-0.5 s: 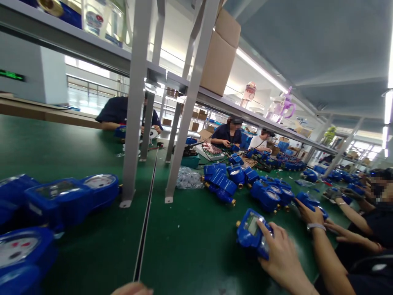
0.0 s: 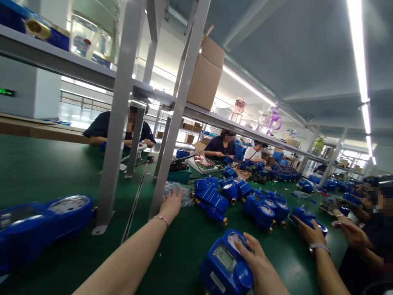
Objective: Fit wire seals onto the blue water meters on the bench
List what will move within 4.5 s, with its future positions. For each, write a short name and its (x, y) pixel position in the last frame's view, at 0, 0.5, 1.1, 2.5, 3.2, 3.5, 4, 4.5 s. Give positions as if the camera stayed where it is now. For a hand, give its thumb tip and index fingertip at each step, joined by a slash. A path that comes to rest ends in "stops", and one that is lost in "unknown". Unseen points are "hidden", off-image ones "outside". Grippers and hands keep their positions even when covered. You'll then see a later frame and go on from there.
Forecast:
blue water meter: (226, 265) (225, 266) (233, 281) stops
clear plastic bag of seals: (179, 195) (175, 221) outside outside outside outside outside outside
left hand: (184, 202)/(183, 193) (164, 247)/(167, 243) outside outside outside outside outside outside
right hand: (257, 255)/(254, 230) (299, 239)/(296, 218) outside outside outside outside outside outside

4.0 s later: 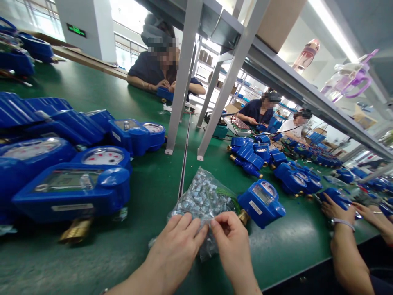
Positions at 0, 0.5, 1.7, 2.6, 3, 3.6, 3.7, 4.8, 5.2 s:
clear plastic bag of seals: (203, 205) (201, 206) (203, 206) (203, 220) (202, 211) (205, 222) (203, 225) (197, 233) (194, 243)
left hand: (196, 237)/(206, 230) (200, 252)/(201, 255) (202, 221)/(201, 231) (205, 220)/(203, 233) (205, 229)/(206, 235) (204, 229)/(200, 240) (199, 215)/(194, 226) (172, 206)/(165, 215) (194, 220)/(197, 209)
right hand: (217, 223)/(214, 226) (219, 216)/(214, 223) (202, 233)/(208, 219) (226, 219)/(227, 216) (209, 234)/(213, 225) (231, 221)/(231, 215) (233, 224)/(235, 215) (245, 227)/(237, 228) (209, 223)/(212, 202)

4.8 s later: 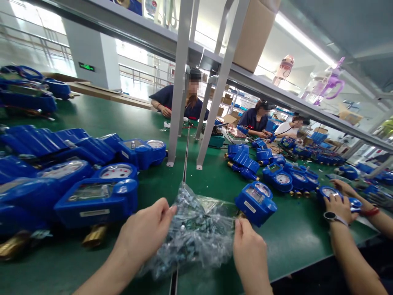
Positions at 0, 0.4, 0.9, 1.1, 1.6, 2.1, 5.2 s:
clear plastic bag of seals: (196, 232) (194, 241) (198, 196) (197, 165) (190, 188) (195, 178) (199, 179)
left hand: (173, 209)/(169, 217) (193, 221)/(196, 211) (172, 157)/(168, 160) (172, 128)/(165, 133) (184, 189)/(193, 174) (195, 188)/(185, 173) (249, 204)/(244, 186)
right hand: (239, 225)/(234, 227) (207, 223)/(210, 205) (243, 167)/(245, 173) (245, 150)/(251, 146) (204, 188)/(203, 184) (203, 192)/(199, 184) unknown

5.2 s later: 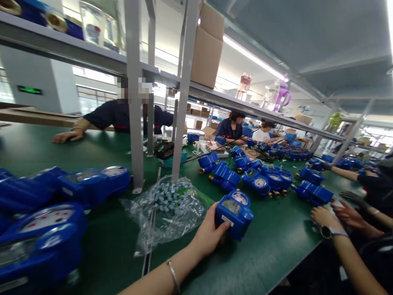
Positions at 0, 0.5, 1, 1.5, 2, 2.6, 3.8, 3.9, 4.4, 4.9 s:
blue water meter: (234, 214) (241, 220) (244, 222) stops
pale blue seal with green wire: hidden hidden (286, 290) (284, 285) (250, 253) (239, 254) hidden hidden hidden hidden
left hand: (227, 222)/(221, 203) (235, 243)/(225, 213) (250, 250)/(244, 218) (240, 261)/(237, 214) (233, 262)/(232, 241) (234, 261)/(238, 252) (235, 261)/(239, 255) stops

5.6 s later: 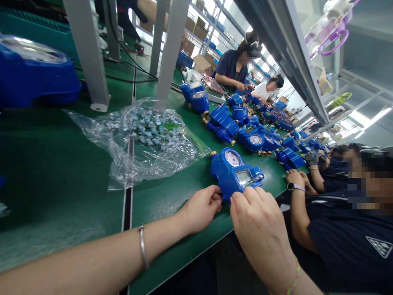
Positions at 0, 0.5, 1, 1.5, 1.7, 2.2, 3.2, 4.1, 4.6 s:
blue water meter: (235, 174) (238, 174) (244, 174) (223, 182) stops
pale blue seal with green wire: hidden (223, 209) (238, 212) (262, 218) (261, 227) (259, 234) (253, 234) (247, 232) (251, 231)
left hand: (220, 203)/(225, 199) (214, 221)/(212, 227) (243, 227)/(237, 235) (278, 275)/(263, 281) (238, 237)/(231, 245) (245, 237)/(245, 244) (241, 233)/(240, 243) (241, 226)/(237, 219) (255, 232)/(252, 229)
right hand: (237, 203)/(235, 210) (245, 203)/(242, 186) (260, 201)/(273, 187) (255, 196)/(257, 180) (264, 216)/(255, 218) (261, 239)/(263, 226) (256, 241)/(258, 231) (245, 243)/(254, 225) (250, 242)/(269, 228)

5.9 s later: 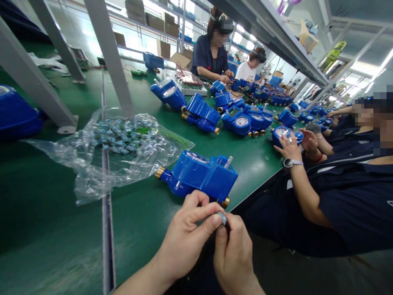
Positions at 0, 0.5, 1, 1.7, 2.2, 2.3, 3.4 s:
pale blue seal with green wire: (222, 219) (221, 215) (207, 236) (214, 226) (215, 222) (214, 229) (217, 216)
left hand: (222, 216)/(228, 221) (220, 213)/(225, 218) (204, 239)/(212, 239) (215, 233)/(207, 258) (215, 230)/(206, 252) (217, 229)/(204, 252) (220, 217)/(211, 238)
right hand: (222, 229)/(221, 216) (233, 207)/(226, 199) (223, 238)/(221, 221) (216, 251)/(213, 245) (216, 238)/(211, 258) (215, 246)/(208, 246) (221, 225)/(213, 243)

